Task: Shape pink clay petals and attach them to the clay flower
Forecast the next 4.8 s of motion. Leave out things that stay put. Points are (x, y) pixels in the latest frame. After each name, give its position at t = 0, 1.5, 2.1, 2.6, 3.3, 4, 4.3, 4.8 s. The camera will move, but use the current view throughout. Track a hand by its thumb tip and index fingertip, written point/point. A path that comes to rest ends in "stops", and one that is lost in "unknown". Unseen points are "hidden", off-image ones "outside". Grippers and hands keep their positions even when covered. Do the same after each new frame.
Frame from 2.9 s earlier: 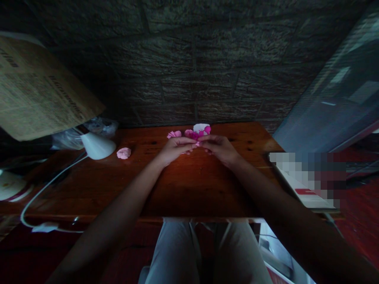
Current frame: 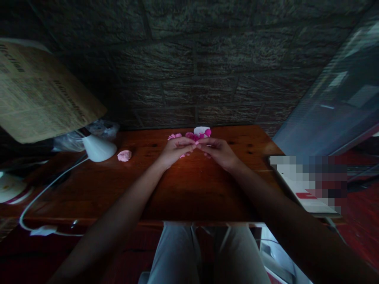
small pink clay flower bud: (197, 144) (196, 144) (195, 149) (198, 163) stops
small pink clay lump: (182, 156) (182, 156) (182, 156) (185, 152) (196, 148) (197, 149) (199, 149) (185, 138)
left hand: (196, 147)/(196, 144) (197, 144)/(196, 146) (188, 144)/(184, 151) (185, 154)/(186, 154) (196, 148)/(196, 147) (196, 149)/(197, 149) (198, 149)/(198, 149) (183, 137)/(182, 139)
right hand: (197, 145)/(195, 145) (195, 146)/(194, 145) (195, 149)/(196, 150) (198, 163)/(198, 166) (196, 150)/(193, 149) (197, 150)/(195, 151) (197, 149)/(197, 150) (209, 135)/(207, 134)

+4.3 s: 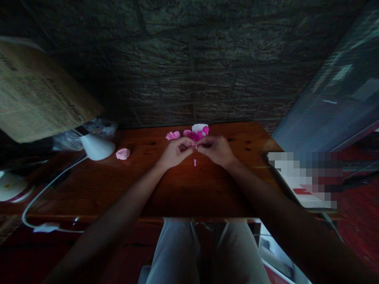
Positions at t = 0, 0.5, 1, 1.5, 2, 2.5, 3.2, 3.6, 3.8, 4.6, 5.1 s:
small pink clay flower bud: (195, 162) (195, 162) (195, 162) (195, 162) (195, 162) (195, 162) (195, 162) (195, 162) (195, 162) (196, 162) (196, 151)
small pink clay lump: (195, 146) (182, 135) (191, 151) (192, 145) (190, 145) (186, 145) hidden hidden hidden hidden hidden
left hand: (195, 146)/(195, 146) (180, 135)/(179, 136) (191, 151)/(192, 152) (192, 143)/(194, 143) (191, 145)/(193, 146) (188, 146)/(188, 146) (186, 150)/(192, 148) (196, 156)/(194, 158) (199, 163)/(195, 161) (198, 164)/(195, 162) (196, 153)/(195, 154)
right hand: (195, 147)/(194, 147) (206, 132)/(204, 131) (196, 144)/(195, 141) (194, 144)/(191, 145) (192, 146)/(190, 145) (195, 145)/(194, 141) (195, 146)/(195, 142) (195, 139)/(197, 147) (196, 140)/(197, 144) (196, 139)/(196, 144) (196, 141)/(196, 139)

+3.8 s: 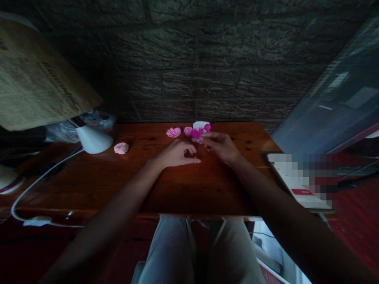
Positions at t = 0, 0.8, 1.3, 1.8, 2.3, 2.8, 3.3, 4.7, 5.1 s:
small pink clay flower bud: (196, 160) (197, 160) (198, 149) (195, 144) stops
left hand: (200, 162)/(196, 159) (199, 163)/(196, 161) (198, 152)/(196, 153) (195, 146)/(194, 147) (195, 144)/(194, 144) stops

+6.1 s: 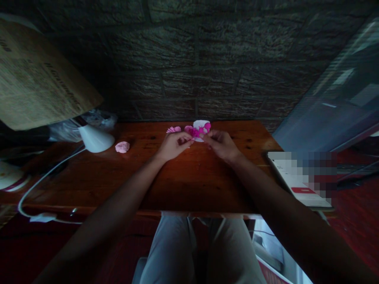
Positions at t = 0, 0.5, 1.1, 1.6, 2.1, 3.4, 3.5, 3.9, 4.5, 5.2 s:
right hand: (199, 132)/(205, 141) (200, 131)/(204, 141) (197, 133)/(201, 141) (198, 137)/(197, 136) (196, 136)/(198, 143) (197, 138)/(197, 140) (198, 137)/(198, 136) (198, 140)/(196, 136) (195, 142)/(194, 144) (196, 141)/(194, 142)

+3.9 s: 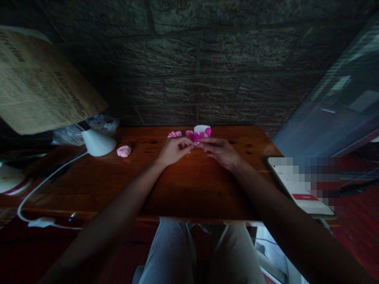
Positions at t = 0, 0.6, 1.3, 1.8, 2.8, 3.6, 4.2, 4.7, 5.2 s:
right hand: (198, 146)/(197, 141) (196, 148)/(195, 149) (197, 146)/(195, 147) (195, 147)/(195, 150) (194, 145)/(197, 151) (197, 147)/(196, 147) (197, 146)/(202, 143) (198, 146)/(202, 140) (197, 144)/(205, 145)

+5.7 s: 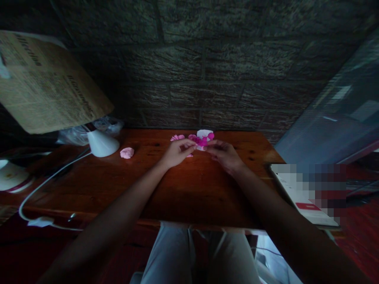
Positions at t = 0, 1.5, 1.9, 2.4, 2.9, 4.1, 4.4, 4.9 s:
left hand: (196, 147)/(198, 146) (198, 147)/(196, 146) (199, 148)/(196, 146) (198, 148)/(197, 145) (200, 152)/(199, 148) stops
right hand: (203, 148)/(205, 145) (202, 149)/(202, 144) (202, 148)/(203, 146) (198, 152)/(196, 151) stops

